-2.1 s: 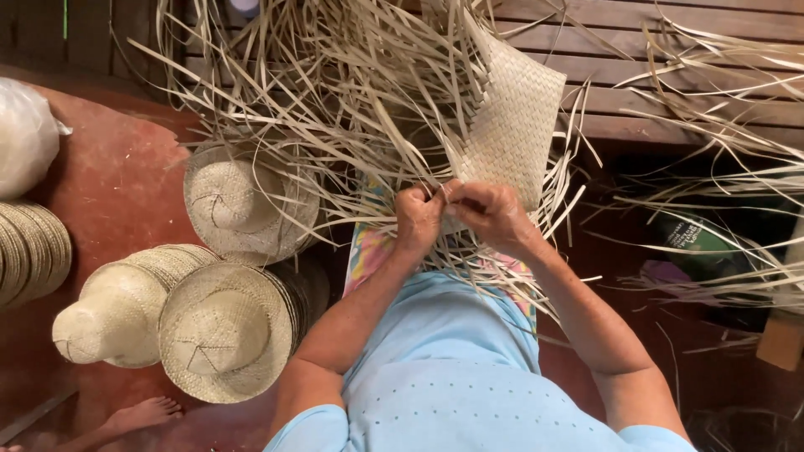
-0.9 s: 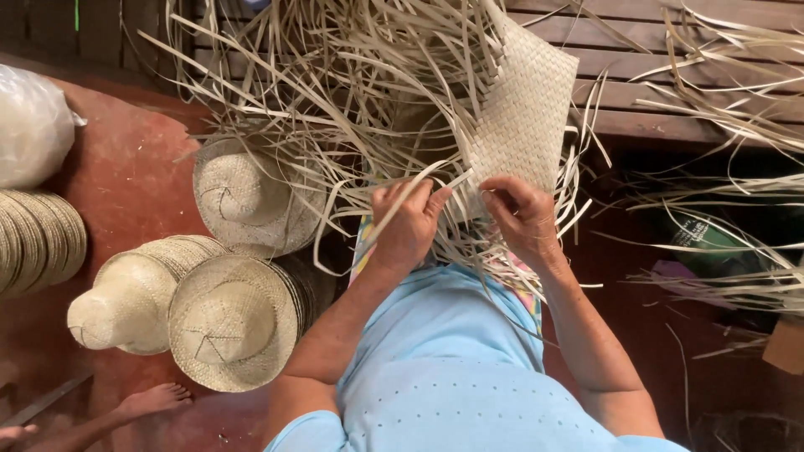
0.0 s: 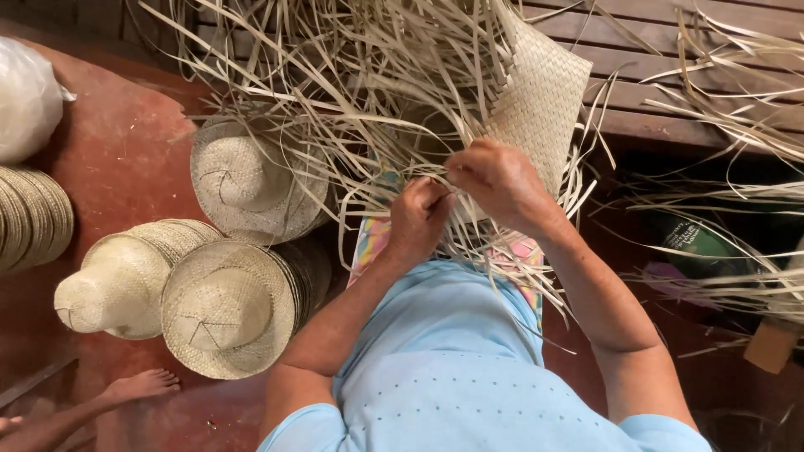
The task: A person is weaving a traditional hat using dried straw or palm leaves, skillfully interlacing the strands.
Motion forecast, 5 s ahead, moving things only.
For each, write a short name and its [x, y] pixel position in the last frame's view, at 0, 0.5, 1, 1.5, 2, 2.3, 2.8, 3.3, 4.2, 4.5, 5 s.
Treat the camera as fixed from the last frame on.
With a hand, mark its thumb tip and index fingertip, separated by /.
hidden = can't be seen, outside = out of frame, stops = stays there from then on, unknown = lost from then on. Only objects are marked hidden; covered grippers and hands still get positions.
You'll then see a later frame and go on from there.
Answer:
left hand: [453, 196]/[448, 201] [452, 196]/[452, 202] [452, 195]/[454, 188] [450, 195]/[449, 214] [466, 198]/[467, 201] [462, 194]/[463, 196] [464, 203]/[458, 208] [463, 202]/[459, 207] [471, 193]/[458, 208] stops
right hand: [453, 175]/[446, 166] [456, 194]/[445, 179] [456, 187]/[455, 186] [457, 218]/[465, 219] [471, 224]/[486, 220] [485, 213]/[469, 209] [462, 190]/[453, 180] [459, 186]/[466, 185] [491, 238]/[487, 229] [481, 227]/[482, 233] [491, 201]/[478, 203]

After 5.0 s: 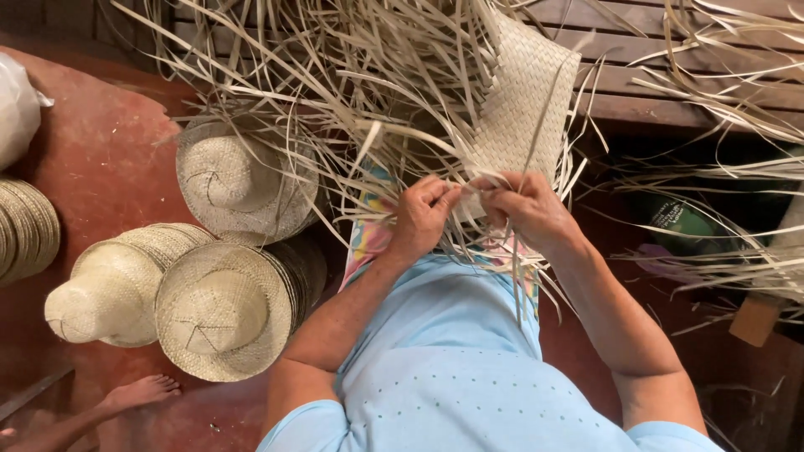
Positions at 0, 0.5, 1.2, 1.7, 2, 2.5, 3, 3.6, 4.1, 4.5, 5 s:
left hand: [461, 189]/[451, 208] [461, 187]/[444, 208] [456, 192]/[445, 207] [460, 184]/[448, 205] [465, 191]/[452, 202] [457, 180]/[454, 190] [456, 175]/[448, 201] [470, 185]/[453, 192] [467, 182]/[452, 190] [384, 123]/[381, 134] [462, 179]/[428, 192]
right hand: [482, 196]/[468, 198] [462, 175]/[480, 176] [467, 225]/[481, 233] [481, 209]/[474, 211] [477, 180]/[465, 176] [466, 178]/[469, 165] [479, 203]/[482, 207] [455, 280]/[442, 278] [485, 245]/[489, 246] [476, 245]/[480, 246] [588, 187]/[678, 149]

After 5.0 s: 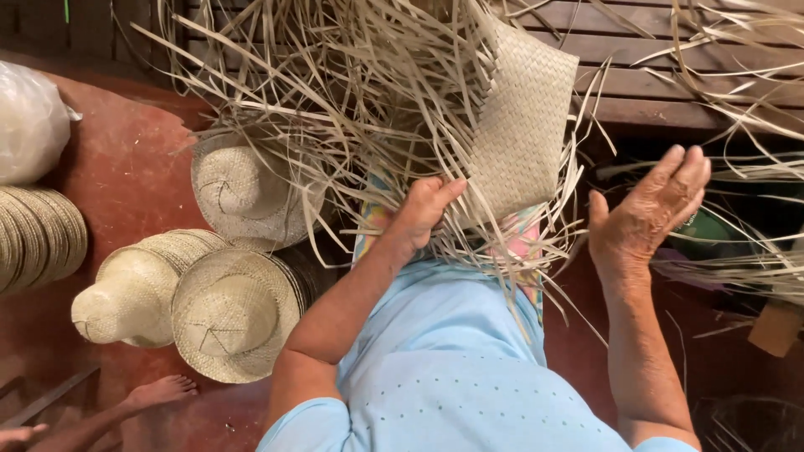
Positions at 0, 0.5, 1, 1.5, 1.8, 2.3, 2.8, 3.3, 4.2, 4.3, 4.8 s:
left hand: [466, 183]/[432, 196] [466, 175]/[451, 193] [461, 169]/[443, 199] [445, 171]/[427, 206] [491, 294]/[487, 295] [443, 188]/[441, 192] [450, 196]/[451, 200] [448, 196]/[449, 199] [451, 193]/[453, 194] [456, 199]/[447, 213] [454, 185]/[460, 188]
right hand: [593, 189]/[682, 150] [470, 185]/[453, 168] [472, 193]/[469, 185] [350, 421]/[301, 396] [510, 211]/[504, 181] [482, 196]/[481, 187] [412, 185]/[394, 164] [452, 166]/[442, 164] [449, 181]/[444, 176] [452, 179]/[448, 174] [471, 219]/[467, 215]

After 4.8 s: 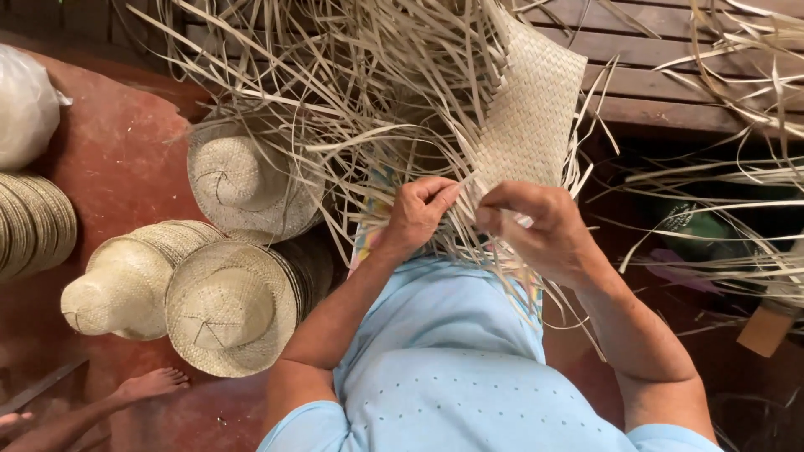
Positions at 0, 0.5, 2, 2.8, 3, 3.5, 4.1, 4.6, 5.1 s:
left hand: [459, 184]/[465, 187] [467, 190]/[468, 188] [468, 184]/[462, 200] [473, 194]/[456, 205] [470, 195]/[461, 201] [468, 187]/[456, 202] [472, 182]/[465, 201] [472, 187]/[465, 197] [466, 186]/[464, 202]
right hand: [477, 219]/[473, 215] [479, 221]/[477, 227] [488, 229]/[506, 244] [481, 184]/[470, 183] [462, 182]/[477, 194] [465, 158]/[471, 158] [499, 199]/[492, 198] [493, 188]/[480, 187] [476, 171]/[477, 165]

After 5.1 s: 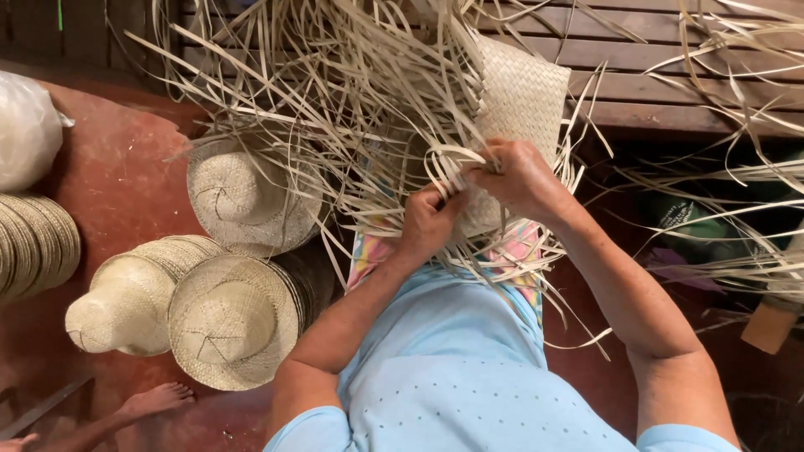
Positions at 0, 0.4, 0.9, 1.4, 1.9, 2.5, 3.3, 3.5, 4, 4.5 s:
partly woven straw hat with loose strands: [500, 118] [501, 117] [501, 128] [502, 129] [505, 126] [503, 127] [506, 140] [505, 142] [544, 158] [507, 118]
left hand: [461, 195]/[459, 211] [465, 194]/[459, 204] [474, 193]/[452, 209] [472, 186]/[465, 183] [400, 173]/[401, 190] [404, 225]/[403, 236] [390, 12]/[374, 8] outside/[330, 2] outside [329, 118]/[309, 105]
right hand: [469, 181]/[470, 175] [466, 183]/[472, 178] [601, 195]/[731, 126] [489, 256]/[497, 259] [481, 255]/[502, 253] [436, 270]/[454, 268] [455, 266]/[434, 259] [455, 272]/[441, 263] [454, 267]/[435, 260] [445, 236]/[438, 231]

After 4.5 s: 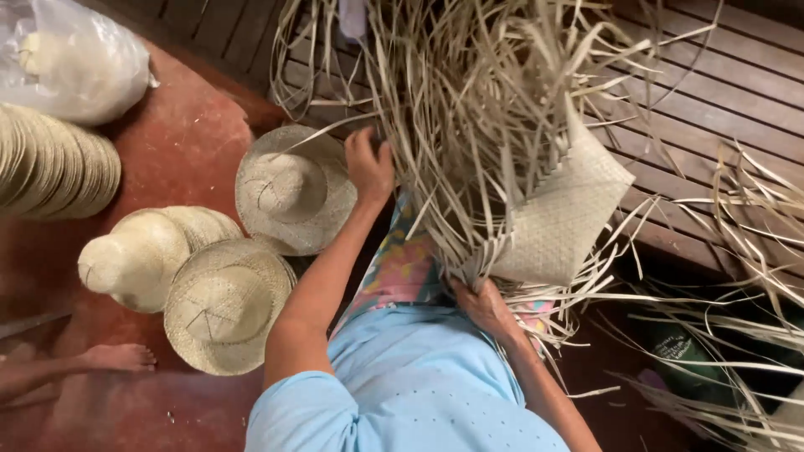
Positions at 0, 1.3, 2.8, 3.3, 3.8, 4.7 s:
partly woven straw hat with loose strands: [540, 195] [561, 280] [545, 200] [548, 212] [544, 206] [551, 213]
small lavender bottle: [353, 16] [363, 13] [357, 40] [357, 40] hidden hidden
left hand: [384, 144]/[372, 128] [381, 52]/[384, 51] [472, 206]/[462, 223] [515, 264]/[485, 269] [492, 246]/[481, 244] [514, 395]/[548, 379]
right hand: [453, 281]/[447, 275] [442, 342]/[442, 343] [450, 290]/[462, 303] [485, 327]/[492, 298] [493, 258]/[485, 233] [530, 262]/[526, 258]

